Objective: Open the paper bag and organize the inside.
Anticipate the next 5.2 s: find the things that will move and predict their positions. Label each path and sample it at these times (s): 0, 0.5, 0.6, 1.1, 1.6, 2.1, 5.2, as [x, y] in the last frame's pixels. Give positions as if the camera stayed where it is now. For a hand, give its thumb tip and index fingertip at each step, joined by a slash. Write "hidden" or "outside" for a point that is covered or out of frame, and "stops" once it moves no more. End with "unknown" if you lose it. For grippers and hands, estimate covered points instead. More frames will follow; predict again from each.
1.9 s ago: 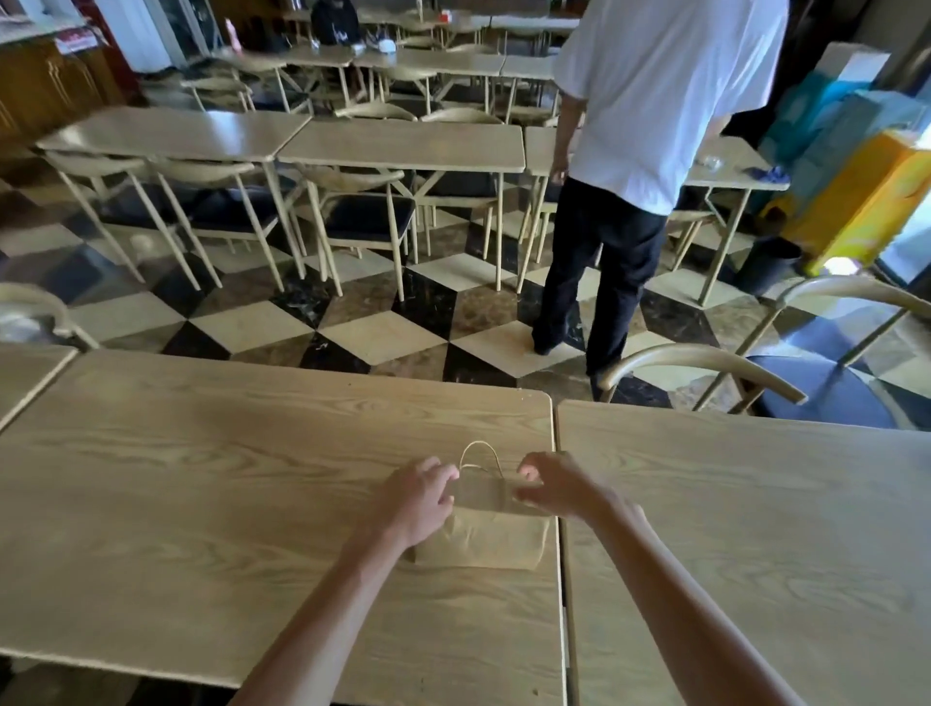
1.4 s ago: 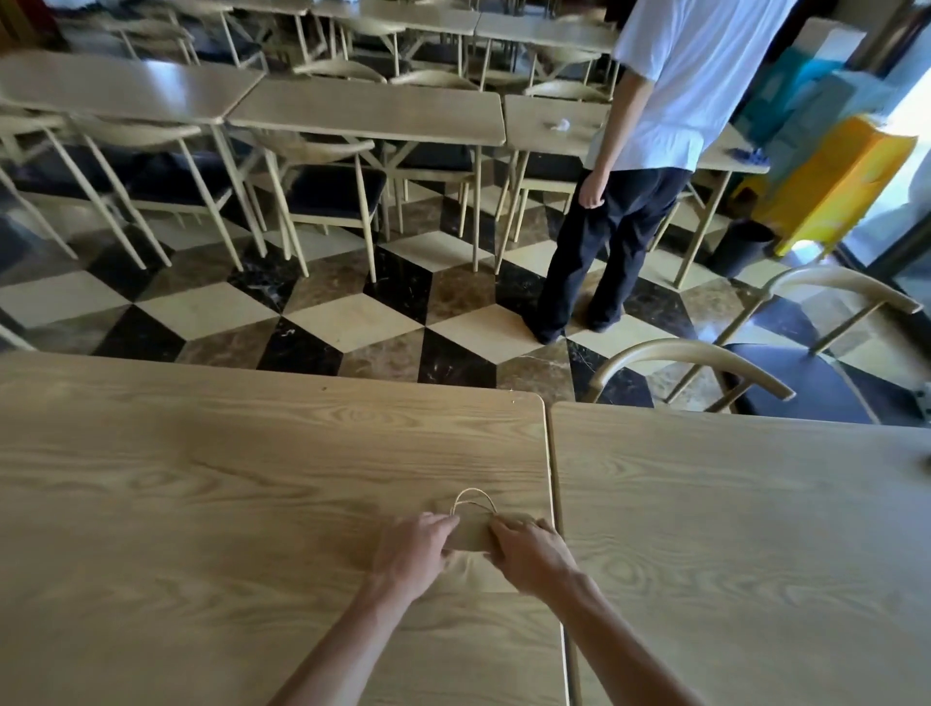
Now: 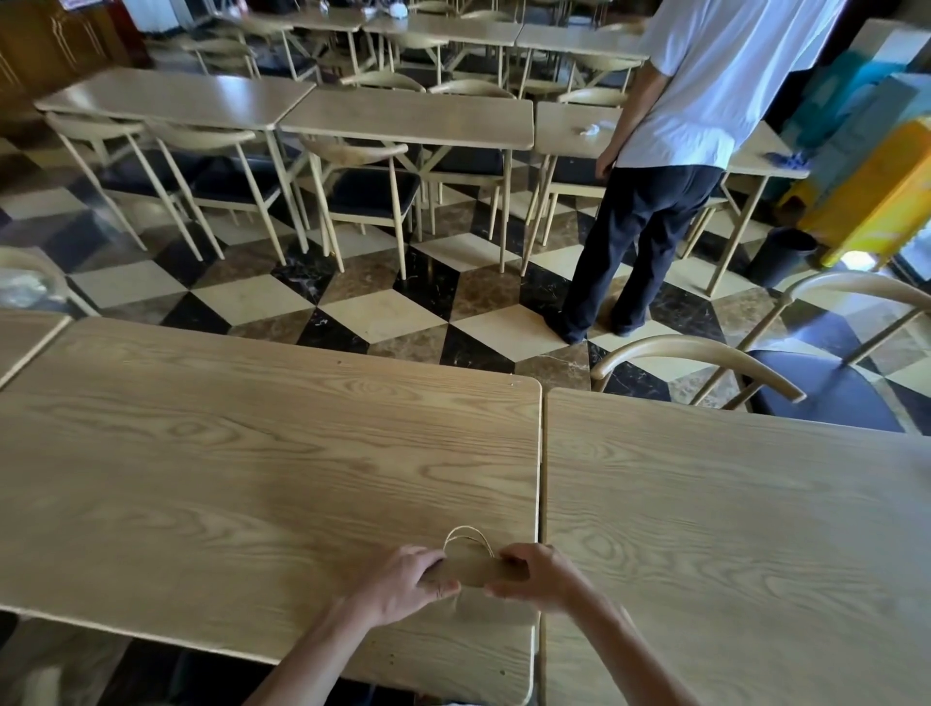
left hand: [465, 583]/[448, 567] [463, 587]/[447, 533] [459, 588]/[448, 525] [435, 521]/[427, 558] [423, 569]/[433, 573] [411, 537]/[439, 534] unknown
right hand: [484, 592]/[497, 564] [486, 592]/[496, 538] [486, 593]/[496, 532] [499, 567]/[520, 561] [511, 572]/[528, 572] [527, 524]/[528, 549] unknown

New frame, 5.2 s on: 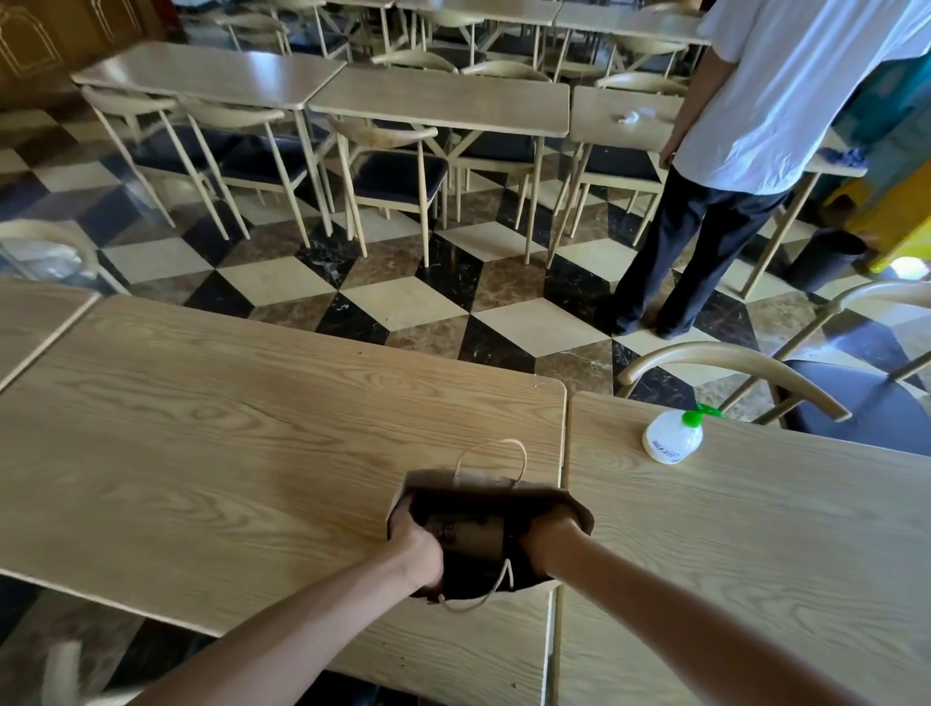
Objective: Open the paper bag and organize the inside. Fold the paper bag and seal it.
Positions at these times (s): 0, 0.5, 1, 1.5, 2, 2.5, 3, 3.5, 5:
printed brown paper cup: [468, 534] [468, 534] [468, 534] [468, 534] [468, 534] [468, 534] [446, 528] [456, 537] hidden

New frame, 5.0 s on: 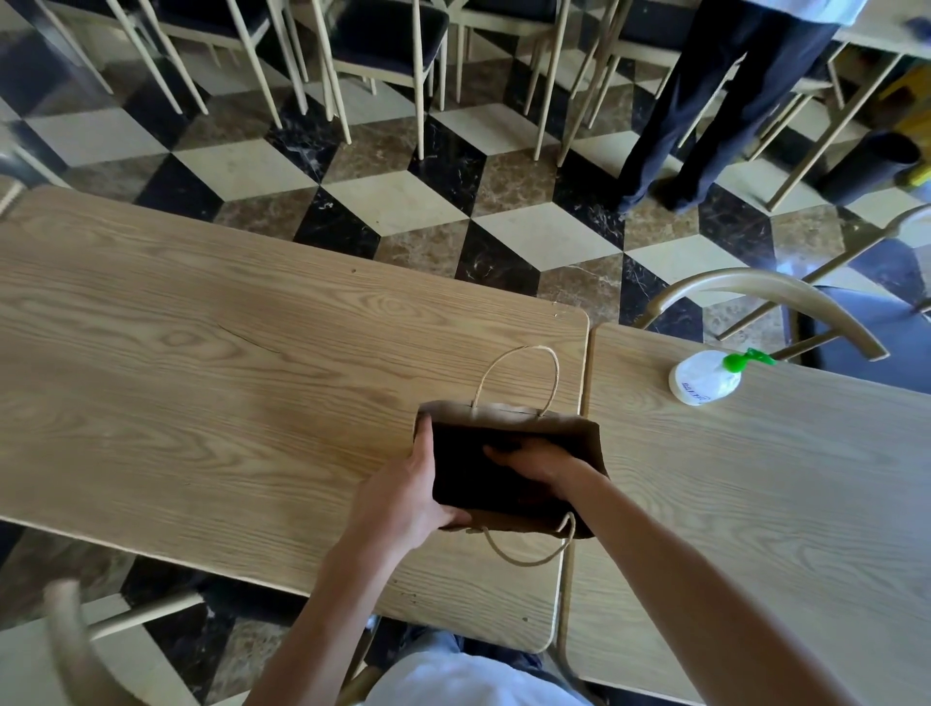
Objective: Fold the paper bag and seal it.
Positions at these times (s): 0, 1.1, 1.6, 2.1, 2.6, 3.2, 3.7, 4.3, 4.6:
left hand: [468, 508]/[421, 404] [476, 498]/[427, 397] [478, 498]/[431, 397] [464, 507]/[429, 402] [481, 495]/[445, 405] [472, 518]/[422, 398] [457, 473]/[455, 456] [440, 454]/[435, 480] [470, 465]/[467, 440]
right hand: [481, 449]/[497, 448] [502, 455]/[517, 443] [562, 456]/[560, 445] [608, 488]/[593, 416] [585, 494]/[582, 425] [583, 543]/[604, 449] [565, 485]/[560, 481] [572, 465]/[586, 489] [532, 492]/[543, 450]

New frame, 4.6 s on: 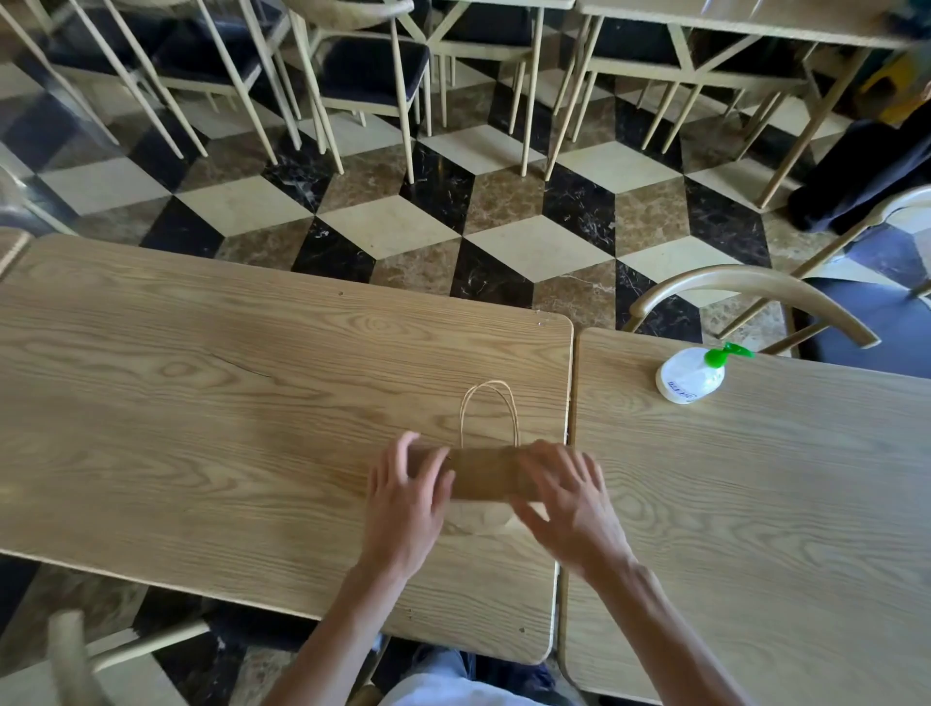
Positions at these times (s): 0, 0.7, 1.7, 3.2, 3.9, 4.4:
left hand: [449, 474]/[445, 450] [473, 511]/[472, 452] [455, 453]/[425, 436] [414, 450]/[406, 501] [429, 526]/[426, 515] [421, 518]/[423, 513]
right hand: [511, 497]/[521, 455] [501, 511]/[499, 458] [486, 458]/[503, 435] [564, 461]/[567, 471] [405, 520]/[401, 497] [433, 499]/[416, 487]

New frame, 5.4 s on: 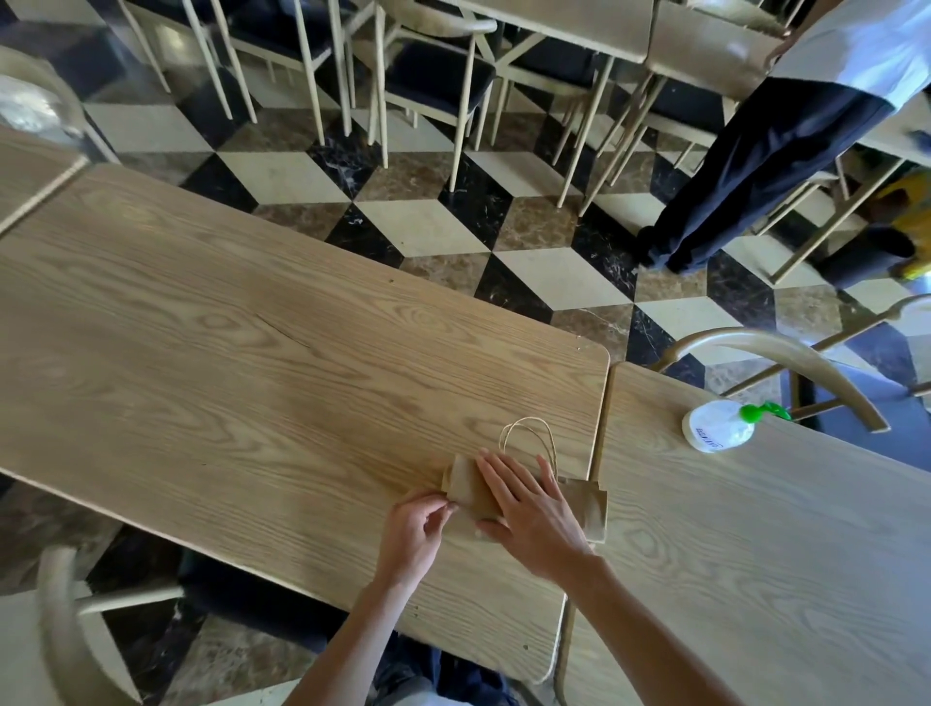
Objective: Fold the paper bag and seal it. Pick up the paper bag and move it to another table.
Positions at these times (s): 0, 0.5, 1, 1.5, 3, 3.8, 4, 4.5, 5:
brown paper bag with handles: [521, 502] [526, 508] [517, 503] [517, 507] [766, 287] [496, 340] hidden hidden hidden
left hand: [451, 506]/[456, 518] [464, 461]/[460, 457] [471, 464]/[452, 469] [462, 461]/[440, 477] outside/[695, 60] unknown
right hand: [479, 524]/[484, 457] [486, 517]/[490, 466] [536, 488]/[592, 481] [573, 485]/[594, 491] outside unknown

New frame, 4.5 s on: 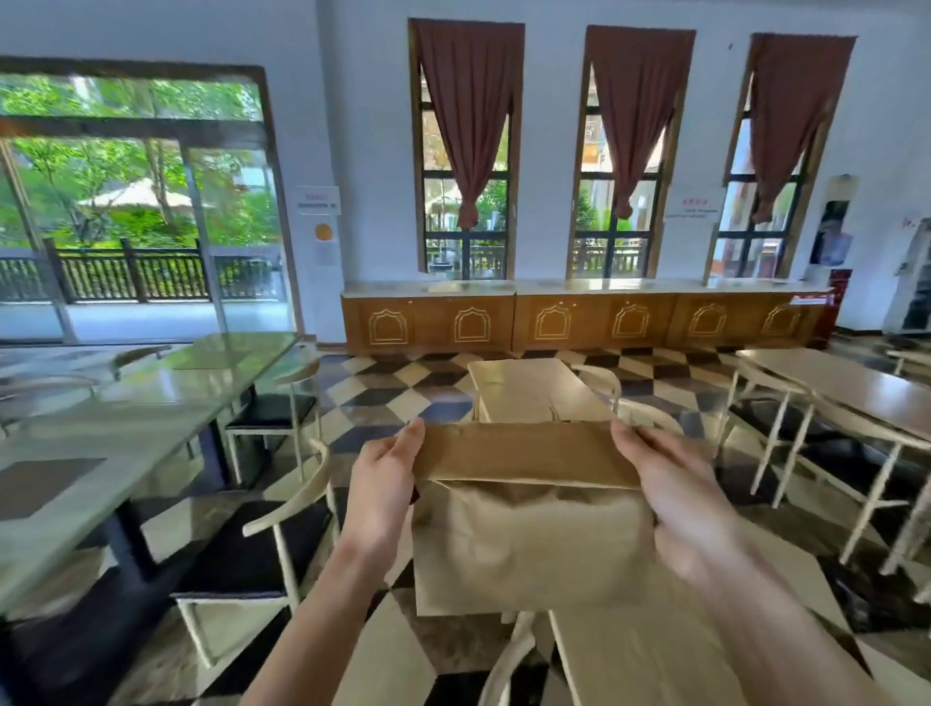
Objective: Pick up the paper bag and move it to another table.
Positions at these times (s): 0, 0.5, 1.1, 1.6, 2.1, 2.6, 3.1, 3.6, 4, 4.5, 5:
brown paper bag with handles: [529, 515] [346, 446] [388, 365] [409, 327] [422, 301] [467, 293] [509, 295] [523, 313] [527, 337] [524, 362] [524, 367]
left hand: [418, 414]/[426, 438] [275, 384]/[296, 408] [342, 329]/[353, 349] [374, 299]/[381, 314] [397, 279]/[400, 286] [450, 276]/[447, 280] [501, 281]/[501, 286] [525, 302]/[524, 307] [528, 326]/[522, 333] [525, 354]/[515, 356] [525, 358]/[516, 359]
right hand: [616, 416]/[615, 418] [395, 374]/[404, 384] [417, 323]/[422, 324] [430, 298]/[438, 301] [442, 278]/[443, 284] [482, 277]/[485, 281] [524, 280]/[525, 286] [539, 306]/[535, 314] [539, 339]/[534, 345] [535, 369]/[530, 367] [536, 373]/[532, 374]

